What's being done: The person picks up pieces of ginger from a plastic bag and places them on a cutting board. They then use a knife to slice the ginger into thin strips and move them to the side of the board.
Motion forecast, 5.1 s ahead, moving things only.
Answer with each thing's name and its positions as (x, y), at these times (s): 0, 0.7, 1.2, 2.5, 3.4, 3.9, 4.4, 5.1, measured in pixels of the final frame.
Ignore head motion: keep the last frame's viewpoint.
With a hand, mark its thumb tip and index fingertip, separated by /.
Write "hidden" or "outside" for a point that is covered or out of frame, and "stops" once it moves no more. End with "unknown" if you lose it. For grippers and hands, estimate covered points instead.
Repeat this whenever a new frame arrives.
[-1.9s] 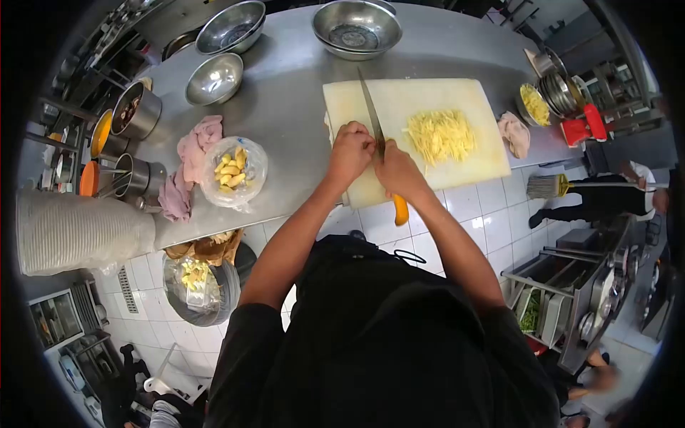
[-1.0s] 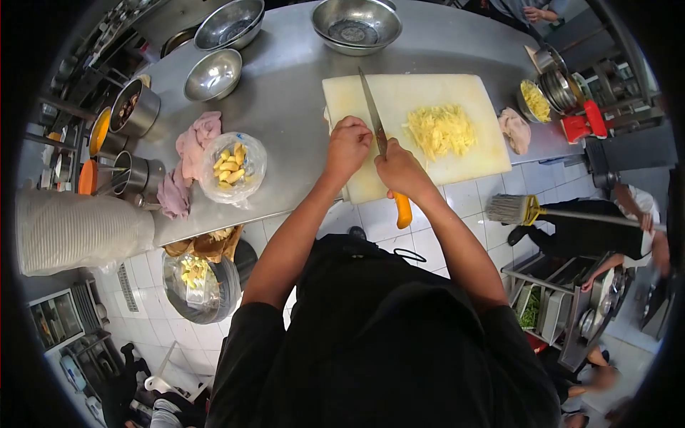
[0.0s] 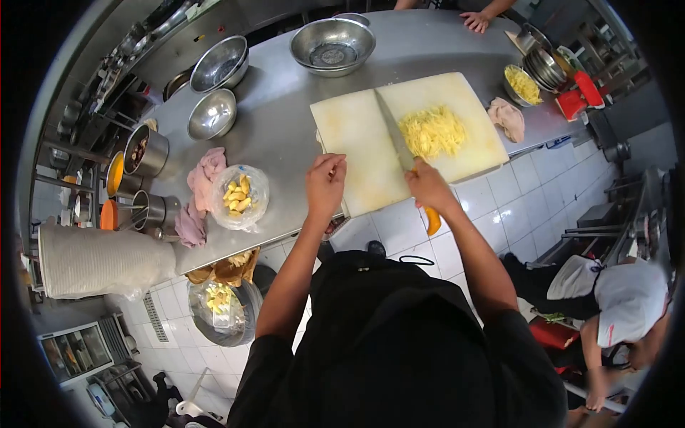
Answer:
knife with orange handle: (407, 160) (421, 166) (432, 166) (406, 186) (408, 189) (410, 191) (402, 192) (402, 198)
peeled piece of ginger: hidden hidden hidden hidden (290, 162) (375, 165) (375, 164) (369, 167)
left hand: (342, 164)/(343, 157) (424, 145)/(424, 143) (417, 150)/(413, 143) (252, 218)/(243, 211) (294, 162)/(289, 155) (380, 177)/(382, 171) (365, 170)/(362, 164) (365, 167)/(363, 162)
right hand: (408, 172)/(412, 171) (431, 194)/(437, 181) (444, 198)/(448, 185) (418, 214)/(415, 197) (416, 218)/(417, 193) (418, 214)/(418, 193) (408, 213)/(413, 196) (408, 217)/(412, 199)

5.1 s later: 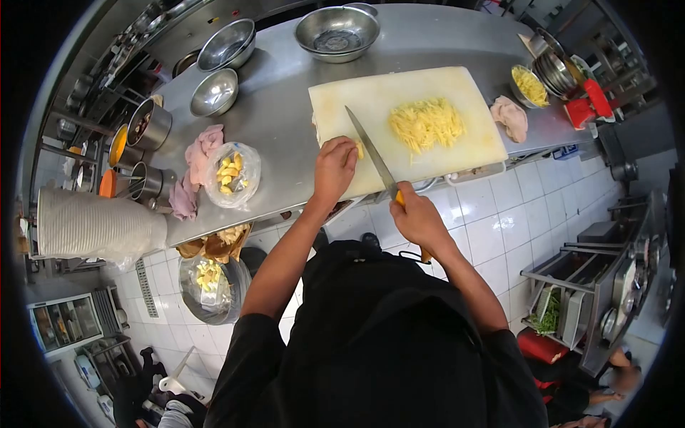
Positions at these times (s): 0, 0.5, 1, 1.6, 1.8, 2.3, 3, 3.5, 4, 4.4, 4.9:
knife with orange handle: (390, 184) (387, 185) (390, 189) (387, 189) (379, 177) (377, 166) (368, 154) (367, 151) (367, 154) stops
right hand: (393, 204)/(400, 187) (392, 203)/(397, 194) (393, 208)/(400, 196) (390, 211)/(399, 202) (381, 192)/(389, 184) (379, 180)/(387, 176) (370, 169)/(377, 164) stops

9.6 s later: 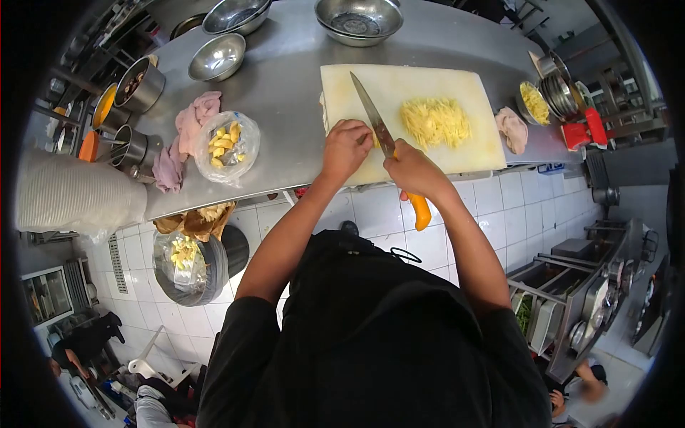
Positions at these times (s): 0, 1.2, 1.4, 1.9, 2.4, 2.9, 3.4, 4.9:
knife with orange handle: (390, 150) (388, 154) (385, 151) (387, 149) (384, 149) (379, 143) (395, 141) (405, 185)
right hand: (390, 161)/(395, 160) (389, 168)/(395, 168) (383, 164)/(389, 163) (388, 163)/(393, 163) (384, 163)/(390, 161) (378, 156)/(383, 154) (394, 153)/(395, 154) (405, 205)/(412, 202)

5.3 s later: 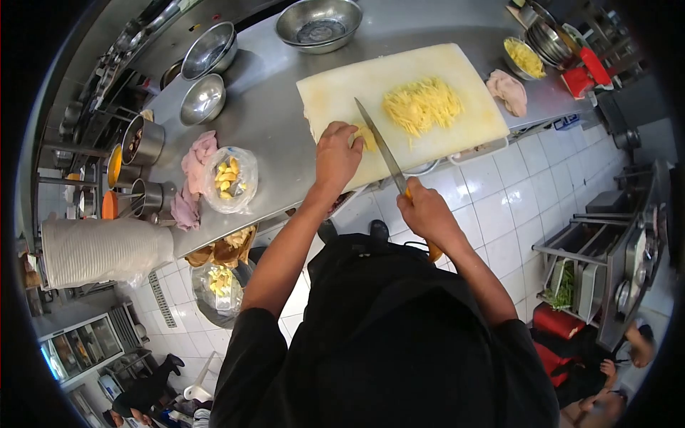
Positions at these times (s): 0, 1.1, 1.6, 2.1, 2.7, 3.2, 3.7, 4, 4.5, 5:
knife with orange handle: (398, 179) (409, 177) (407, 177) (417, 189) (402, 181) (380, 152) (378, 150) (373, 143) (371, 136) (377, 148)
left hand: (359, 137)/(354, 129) (367, 139)/(370, 134) (363, 138)/(366, 133) (363, 139)/(365, 134) (363, 137)/(364, 134) (361, 139)/(364, 134) (360, 140)/(362, 134) (359, 139)/(360, 137) (358, 137)/(359, 134) (356, 135)/(355, 132)
right hand: (402, 198)/(411, 193) (412, 194)/(421, 192) (412, 197)/(422, 194) (423, 211)/(433, 209) (406, 199)/(416, 197) (385, 168)/(393, 166) (382, 167)/(389, 164) (375, 156)/(384, 157) (372, 148)/(379, 148) (380, 161)/(388, 162)

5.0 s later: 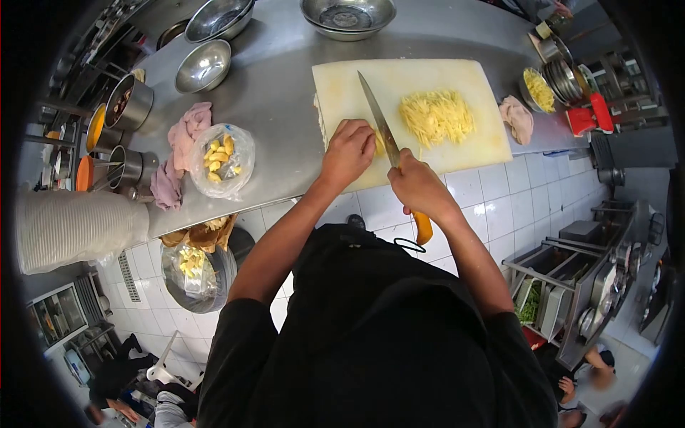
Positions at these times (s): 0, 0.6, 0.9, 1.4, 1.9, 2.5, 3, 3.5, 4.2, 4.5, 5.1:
knife with orange handle: (394, 156) (384, 137) (388, 150) (386, 141) (381, 143) (390, 145) (384, 149) (383, 143) (384, 143) (380, 138) (381, 136)
right hand: (396, 170)/(401, 172) (384, 154)/(390, 155) (389, 163)/(394, 164) (385, 150)/(391, 149) (379, 158)/(386, 160) (389, 157)/(393, 154) (384, 160)/(390, 156) (382, 157)/(389, 152) (383, 155)/(389, 157) (380, 150)/(386, 149) (380, 148)/(384, 147)

